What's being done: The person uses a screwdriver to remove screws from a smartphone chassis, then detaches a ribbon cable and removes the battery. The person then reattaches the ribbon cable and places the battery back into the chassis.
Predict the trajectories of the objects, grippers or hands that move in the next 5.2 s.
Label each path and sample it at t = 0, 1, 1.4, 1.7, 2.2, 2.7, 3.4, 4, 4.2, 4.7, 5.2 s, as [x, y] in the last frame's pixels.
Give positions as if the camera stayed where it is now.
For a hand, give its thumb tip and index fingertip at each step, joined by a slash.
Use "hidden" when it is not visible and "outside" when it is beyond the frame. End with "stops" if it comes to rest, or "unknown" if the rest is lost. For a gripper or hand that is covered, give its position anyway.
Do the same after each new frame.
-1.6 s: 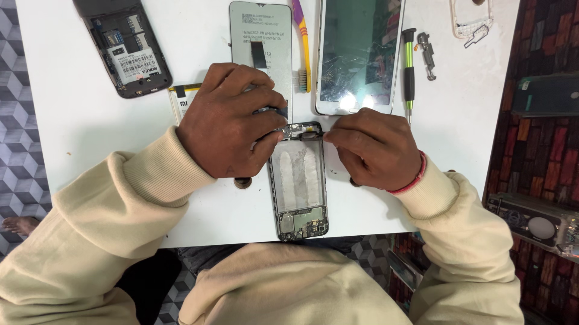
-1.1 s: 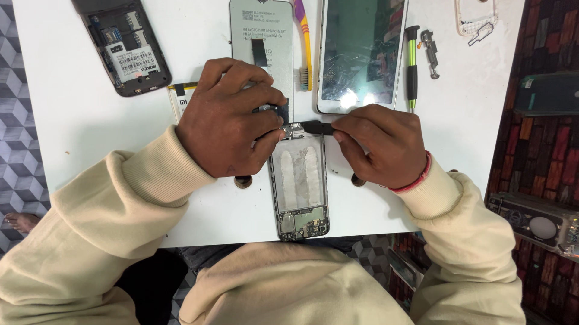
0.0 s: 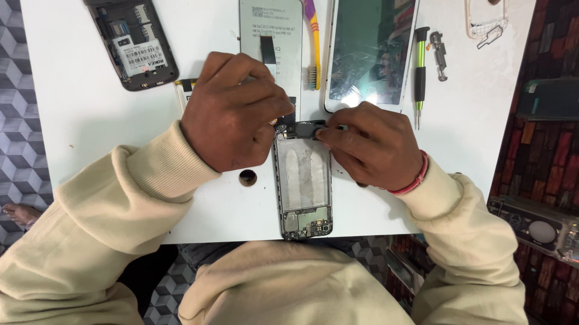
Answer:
small black speaker module cover: [319, 131] [317, 136] [322, 143] [302, 125] [302, 130] [298, 130] [299, 130] [297, 126] [297, 126] [302, 130] [317, 132]
left hand: [258, 118]/[286, 108] [283, 141]/[298, 128] [308, 156]/[311, 131] [290, 133]/[300, 111] [279, 135]/[293, 123] [279, 143]/[286, 126] [277, 145]/[283, 128] [278, 137]/[276, 124] [276, 137]/[276, 120] [280, 133]/[278, 117] [294, 144]/[301, 95]
right hand: [328, 141]/[322, 136] [325, 143]/[327, 140] [327, 148]/[327, 133] [339, 127]/[321, 116] [314, 143]/[317, 120] [319, 140]/[319, 122] [321, 141]/[312, 129] [311, 150]/[310, 129] [312, 149]/[312, 130] [322, 142]/[316, 131] [339, 143]/[342, 118]

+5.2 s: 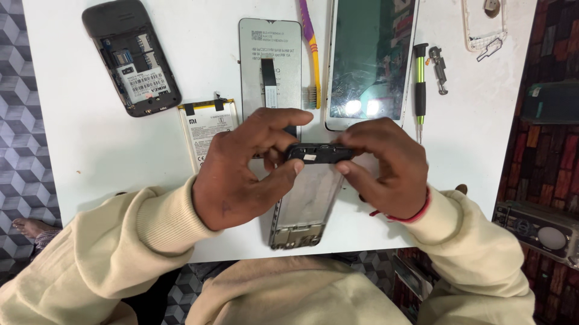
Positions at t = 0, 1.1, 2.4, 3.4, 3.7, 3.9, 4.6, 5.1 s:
smartphone chassis with exposed circuit board: [307, 197] [329, 207] [339, 148] [337, 170] [334, 170] [334, 168] [356, 155] [347, 134]
small black speaker module cover: [318, 153] [328, 169] [285, 123] [277, 188] [275, 190] [277, 192] [289, 190] [298, 198]
left hand: [295, 167]/[302, 119] [311, 183]/[315, 174] [278, 148]/[279, 99] [283, 163]/[295, 122] [288, 162]/[300, 148] [288, 157]/[298, 145] [292, 158]/[297, 156] [286, 188]/[309, 110]
right hand: [341, 163]/[344, 139] [355, 166]/[347, 167] [327, 171]/[337, 130] [321, 180]/[310, 182] [319, 180]/[302, 180] [322, 177]/[310, 174] [311, 216]/[299, 209] [322, 210]/[317, 208]

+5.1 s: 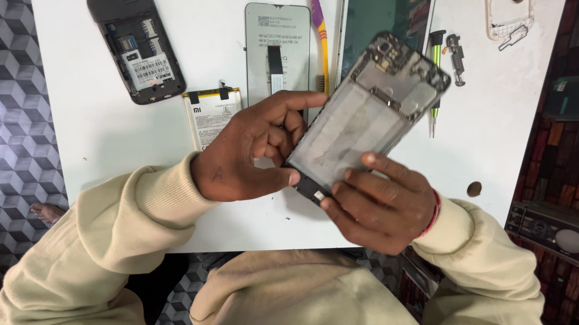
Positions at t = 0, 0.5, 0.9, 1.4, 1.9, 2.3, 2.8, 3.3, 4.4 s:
smartphone chassis with exposed circuit board: [362, 122] [349, 72] [372, 92] [370, 123] [390, 152] [406, 214] [399, 215] [394, 149] [346, 79]
small black speaker module cover: [309, 188] [331, 167] [337, 169] [339, 174] hidden hidden hidden hidden [340, 169]
left hand: [297, 177]/[323, 97] [309, 165]/[303, 71] [318, 174]/[301, 92] [323, 180]/[300, 108] [313, 168]/[316, 119] [316, 174]/[336, 159] [313, 164]/[334, 158] [322, 169]/[316, 134] [321, 185]/[337, 131]
right hand: [334, 201]/[328, 198] [364, 172]/[368, 157] [350, 170]/[393, 93] [344, 178]/[358, 130] [351, 172]/[349, 150] [359, 197]/[356, 169] [355, 187]/[350, 158] [345, 169]/[347, 147] [361, 162]/[382, 74]

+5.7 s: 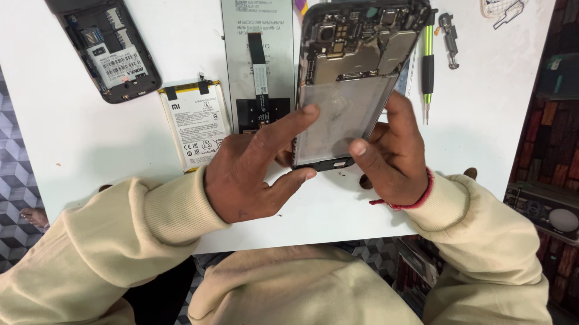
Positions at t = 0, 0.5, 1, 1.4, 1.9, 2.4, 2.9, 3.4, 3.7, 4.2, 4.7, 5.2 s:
smartphone chassis with exposed circuit board: [348, 95] [370, 63] [374, 81] [335, 103] [307, 73] [322, 98] [277, 43] [297, 42] [299, 42] [313, 55] [308, 55] [239, 26]
small black speaker module cover: [327, 164] [337, 148] [342, 162] [306, 175] [293, 163] [292, 155] [286, 143] [296, 136] [298, 135] [303, 142] [307, 150] [304, 151]
left hand: [311, 175]/[296, 109] [285, 145]/[284, 81] [273, 136]/[288, 81] [307, 166]/[279, 77] [269, 117]/[242, 40] [270, 125]/[247, 71] [260, 102]/[214, 36] [276, 125]/[256, 48] [275, 119]/[261, 63] [278, 129]/[272, 76] [272, 125]/[257, 63] [219, 78]/[179, 12]
right hand: [357, 145]/[370, 91] [377, 113]/[383, 84] [378, 128]/[407, 71] [340, 173]/[375, 96] [355, 119]/[337, 103] [311, 129]/[301, 113] [315, 149]/[335, 122] [316, 129]/[319, 117] [318, 128]/[320, 118] [306, 143]/[325, 129] [314, 142]/[332, 140] [312, 157]/[323, 150]

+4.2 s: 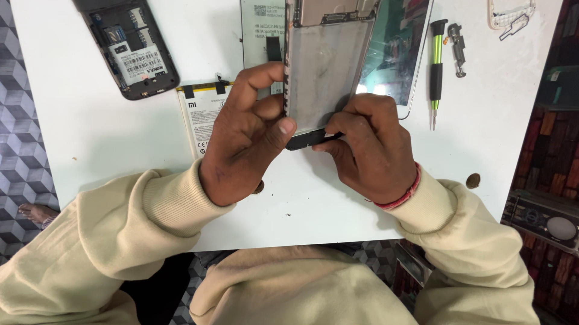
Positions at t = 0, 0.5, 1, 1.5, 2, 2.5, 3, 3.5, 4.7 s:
smartphone chassis with exposed circuit board: [327, 54] [322, 54] [257, 23] [257, 28] [257, 28] [207, 30] [226, 29] [230, 23] [296, 41]
small black speaker module cover: [313, 138] [315, 147] [313, 148] [309, 147] [301, 166] stops
grey display panel with ribbon cable: [267, 50] [267, 50] [267, 50] [267, 50] [267, 50] [267, 50] [275, 81] [280, 109] hidden
left hand: [290, 125]/[287, 73] [284, 121]/[272, 61] [237, 73]/[201, 8] [233, 72]/[199, 9] [229, 70]/[194, 8] [156, 45]/outside [187, 50]/outside [205, 62]/outside [250, 94]/[229, 16]
right hand: [314, 140]/[334, 127] [322, 140]/[341, 138] [320, 155]/[331, 148] [325, 153]/[321, 152] [317, 152]/[325, 146] [284, 104]/[291, 75] [283, 110]/[288, 72] [297, 111]/[306, 81] [316, 126]/[299, 114]

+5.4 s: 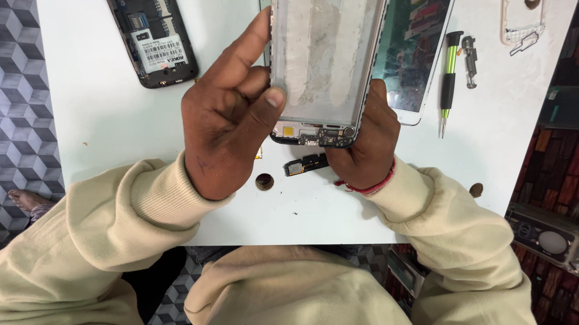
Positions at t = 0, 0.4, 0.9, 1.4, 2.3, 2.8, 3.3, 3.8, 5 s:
smartphone chassis with exposed circuit board: [326, 41] [326, 44] [324, 45] [325, 46] [323, 45] [327, 45] [327, 46] [335, 53] [315, 40]
right hand: [334, 128]/[322, 111] [331, 130]/[321, 116] [335, 127]/[321, 106] [334, 126]/[318, 106] [329, 125]/[315, 108] [325, 128]/[315, 111] [331, 129]/[320, 120] [336, 126]/[327, 117] [363, 98]/[374, 46]

